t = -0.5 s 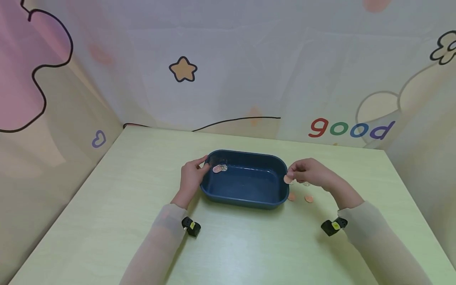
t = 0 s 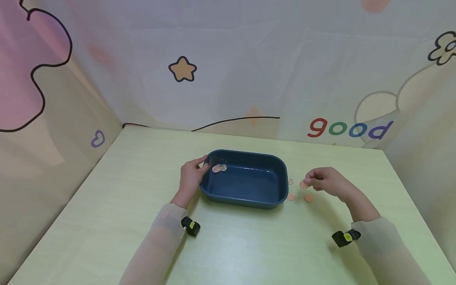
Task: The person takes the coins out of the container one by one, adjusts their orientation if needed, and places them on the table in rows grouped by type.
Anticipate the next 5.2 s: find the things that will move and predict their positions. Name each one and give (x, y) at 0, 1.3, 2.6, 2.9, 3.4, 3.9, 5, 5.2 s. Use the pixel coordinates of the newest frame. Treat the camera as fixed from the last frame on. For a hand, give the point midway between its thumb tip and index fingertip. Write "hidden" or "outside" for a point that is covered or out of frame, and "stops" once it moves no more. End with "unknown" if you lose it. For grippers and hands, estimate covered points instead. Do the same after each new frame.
copper coin: (304, 184) (329, 199) (327, 199) (328, 200) (327, 200) (327, 200) hidden hidden
right hand: (301, 179) (328, 192) (326, 193) (326, 193) (326, 190) (322, 175) (257, 153) (244, 155)

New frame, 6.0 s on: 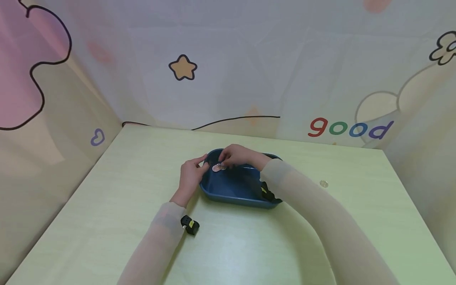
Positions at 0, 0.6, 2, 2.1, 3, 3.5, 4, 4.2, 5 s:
copper coin: (217, 168) (216, 169) (217, 169) (217, 169) (236, 166) (262, 170) (291, 177) (302, 179) (332, 188)
right hand: (223, 162) (218, 166) (222, 166) (222, 165) (239, 162) (265, 167) (290, 173) (301, 174) (329, 182)

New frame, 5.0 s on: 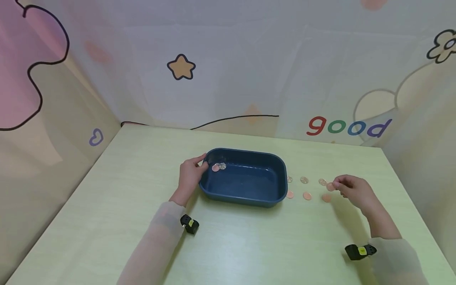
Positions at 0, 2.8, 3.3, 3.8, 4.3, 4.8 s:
copper coin: (331, 187) hidden hidden (345, 199) stops

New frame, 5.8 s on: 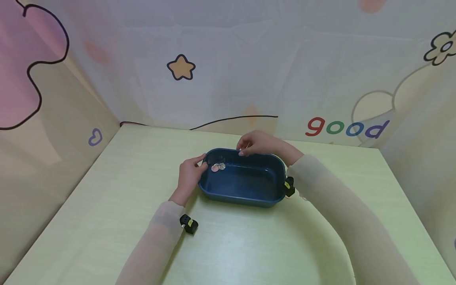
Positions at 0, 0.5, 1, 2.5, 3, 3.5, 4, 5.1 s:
copper coin: (214, 169) (214, 169) (214, 169) (216, 171) (216, 171) (221, 166) (232, 165) (261, 172)
right hand: (241, 153) (227, 160) (221, 164) (218, 169) (221, 166) (225, 161) (235, 160) (265, 168)

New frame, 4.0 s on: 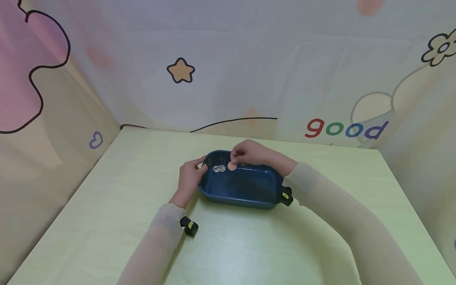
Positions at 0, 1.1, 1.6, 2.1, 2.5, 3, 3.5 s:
copper coin: (232, 166) (261, 173) (267, 180) (281, 181) (300, 182) (326, 186) (348, 190)
right hand: (235, 162) (264, 169) (269, 174) (282, 177) (300, 178) (325, 181) (345, 185)

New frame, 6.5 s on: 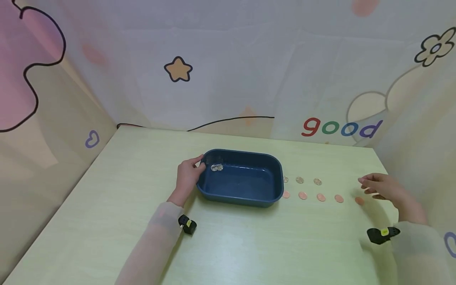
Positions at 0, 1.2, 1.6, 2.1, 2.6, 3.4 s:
right hand: (354, 179) (256, 150) (236, 153) (224, 160) (218, 165) (218, 170)

